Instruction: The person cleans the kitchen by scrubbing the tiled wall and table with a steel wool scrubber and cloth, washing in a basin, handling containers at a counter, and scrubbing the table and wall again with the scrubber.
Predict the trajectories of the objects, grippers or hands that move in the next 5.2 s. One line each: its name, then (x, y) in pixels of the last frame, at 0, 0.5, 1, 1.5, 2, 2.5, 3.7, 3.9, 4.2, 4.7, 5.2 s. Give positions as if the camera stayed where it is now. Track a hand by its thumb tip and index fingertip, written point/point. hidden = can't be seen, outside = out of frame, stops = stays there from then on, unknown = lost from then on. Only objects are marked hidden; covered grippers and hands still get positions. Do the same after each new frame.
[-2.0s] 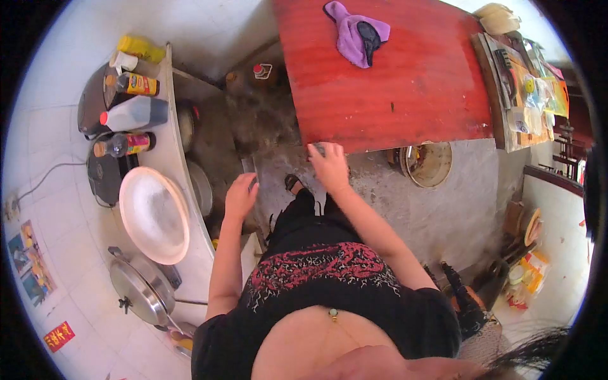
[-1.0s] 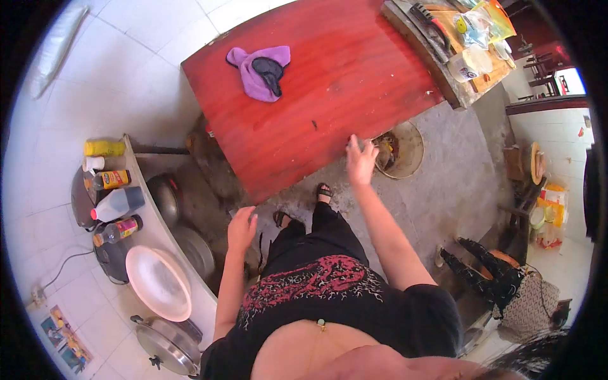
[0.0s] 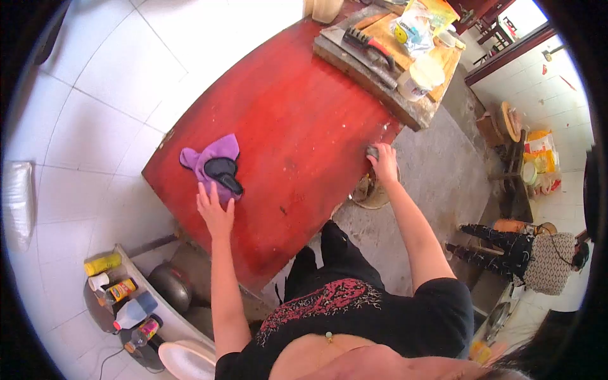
steel wool scrubber: (373, 153) (359, 110) (298, 54) (268, 43) (237, 65) (247, 54) (163, 152) (178, 118) (163, 140) (150, 165) (142, 179)
purple and black cloth: (215, 168) (216, 190) (215, 191) (215, 190) (215, 190) (216, 191) (220, 218) (218, 217) (219, 219) stops
left hand: (231, 201)/(212, 183) (227, 206)/(214, 202) (228, 207)/(213, 207) (229, 209)/(214, 208) (230, 207)/(215, 206) (229, 207)/(213, 206) (231, 242)/(215, 235) stops
right hand: (370, 157)/(375, 145) (355, 112)/(359, 102) (296, 57)/(297, 51) (268, 46)/(270, 43) (238, 65)/(238, 63) (249, 56)/(244, 51) (165, 148)/(166, 144) (172, 122)/(171, 118) (162, 147)/(162, 139) (150, 170)/(148, 162) (145, 183)/(139, 178)

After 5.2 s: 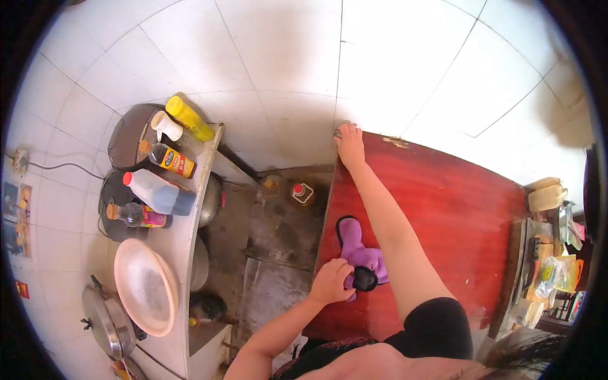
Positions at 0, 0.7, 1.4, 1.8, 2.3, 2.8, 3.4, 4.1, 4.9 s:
steel wool scrubber: (339, 133) (340, 129) (346, 142) (356, 151) (342, 132) (347, 130) (353, 130) (350, 177) (408, 205)
right hand: (336, 139)/(339, 129) (341, 138)/(345, 124) (345, 146)/(345, 137) (358, 151)/(357, 145) (343, 139)/(345, 129) (348, 135)/(351, 127) (348, 136)/(351, 125) (351, 178)/(346, 171) (411, 212)/(411, 210)

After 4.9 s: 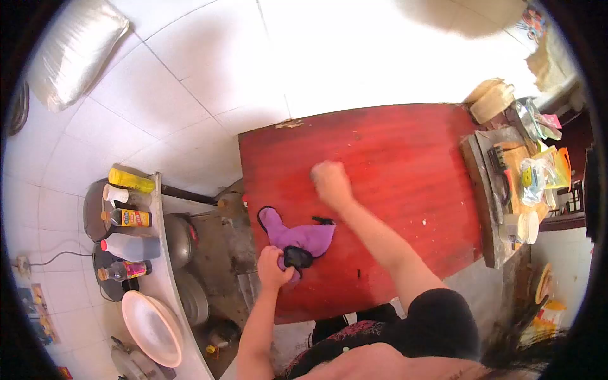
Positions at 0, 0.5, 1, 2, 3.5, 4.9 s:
steel wool scrubber: (316, 176) (401, 200) (348, 265) (377, 248) (333, 243) (220, 320)
purple and black cloth: (298, 240) (345, 258) (341, 239) (393, 251) (353, 133) (261, 270)
left hand: (291, 264)/(281, 253) (341, 264)/(334, 261) (333, 262)/(333, 250) (383, 253)/(386, 239) (339, 242)/(332, 229) (225, 318)/(217, 307)
right hand: (322, 181)/(321, 179) (398, 201)/(404, 191) (346, 276)/(353, 254) (387, 236)/(393, 219) (330, 135)/(341, 116) (257, 274)/(250, 269)

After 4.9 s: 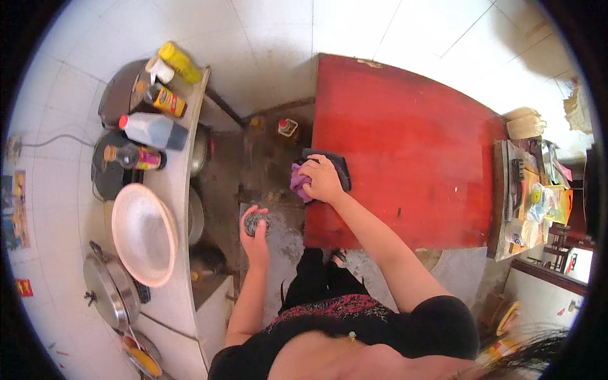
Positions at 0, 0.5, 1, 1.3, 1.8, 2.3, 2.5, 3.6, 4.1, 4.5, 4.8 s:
steel wool scrubber: (255, 224) (278, 273) (292, 254) (302, 220) (337, 206) (317, 217) (320, 206) (406, 171) (410, 158) (375, 169) (362, 174)
purple and black cloth: (320, 176) (333, 244) (446, 228) (432, 227) (478, 190) (390, 145) (398, 188) (441, 150) (448, 155) (446, 158) (421, 155)
left hand: (262, 222)/(255, 208) (284, 270)/(276, 257) (296, 251)/(292, 238) (307, 216)/(304, 201) (341, 202)/(338, 190) (320, 212)/(314, 200) (325, 202)/(321, 188) (411, 172)/(405, 161) (413, 170)/(419, 157) (372, 162)/(375, 158) (352, 166)/(360, 162)
right hand: (307, 183)/(302, 175) (330, 249)/(323, 247) (449, 227)/(449, 222) (416, 237)/(422, 225) (470, 175)/(479, 174) (359, 167)/(357, 152) (382, 212)/(375, 202) (422, 157)/(424, 143) (432, 158)/(436, 147) (432, 156)/(436, 145) (399, 160)/(404, 145)

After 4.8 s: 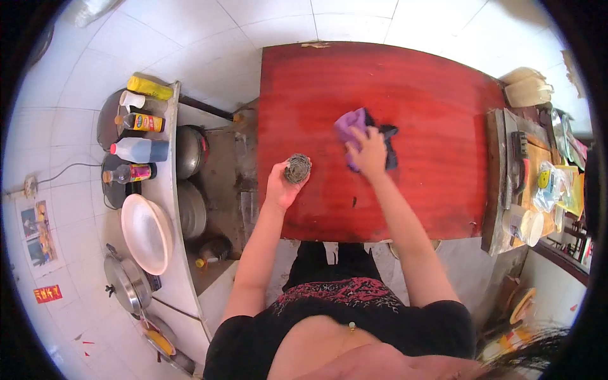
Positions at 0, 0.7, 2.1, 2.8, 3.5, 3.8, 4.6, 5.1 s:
steel wool scrubber: (297, 168) (282, 198) (224, 224) (262, 244) (252, 232) (218, 192) (193, 66) (213, 41)
purple and black cloth: (365, 140) (371, 71) (274, 199) (443, 179) (375, 194) (381, 184) stops
left hand: (285, 161)/(296, 156) (279, 191)/(281, 184) (221, 220)/(222, 211) (258, 240)/(259, 230) (246, 227)/(250, 217) (218, 187)/(220, 175) (199, 73)/(192, 52) (211, 50)/(219, 42)
right hand: (350, 145)/(353, 129) (358, 67)/(359, 59) (267, 211)/(257, 198) (442, 171)/(452, 163) (371, 197)/(369, 180) (281, 177)/(282, 160) (300, 176)/(300, 170) (304, 177)/(303, 170)

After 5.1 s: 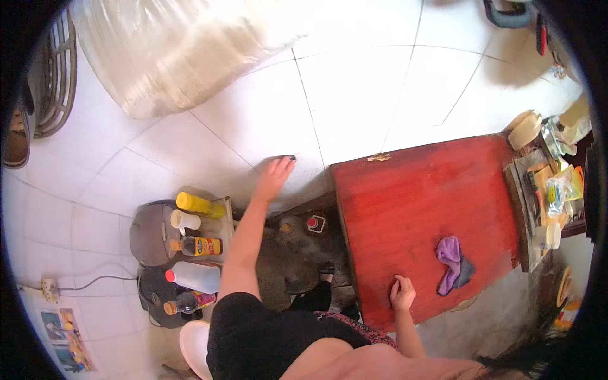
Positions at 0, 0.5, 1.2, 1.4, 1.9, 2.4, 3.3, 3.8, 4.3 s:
steel wool scrubber: (285, 161) (257, 148) (244, 153) (264, 164) (286, 163) (358, 130) (388, 132) (413, 95) (460, 40)
left hand: (283, 170)/(294, 162) (265, 147)/(264, 145) (252, 157)/(247, 151) (266, 169)/(263, 160) (280, 171)/(294, 164) (349, 138)/(367, 132) (383, 138)/(390, 133) (409, 101)/(417, 93) (453, 51)/(464, 42)

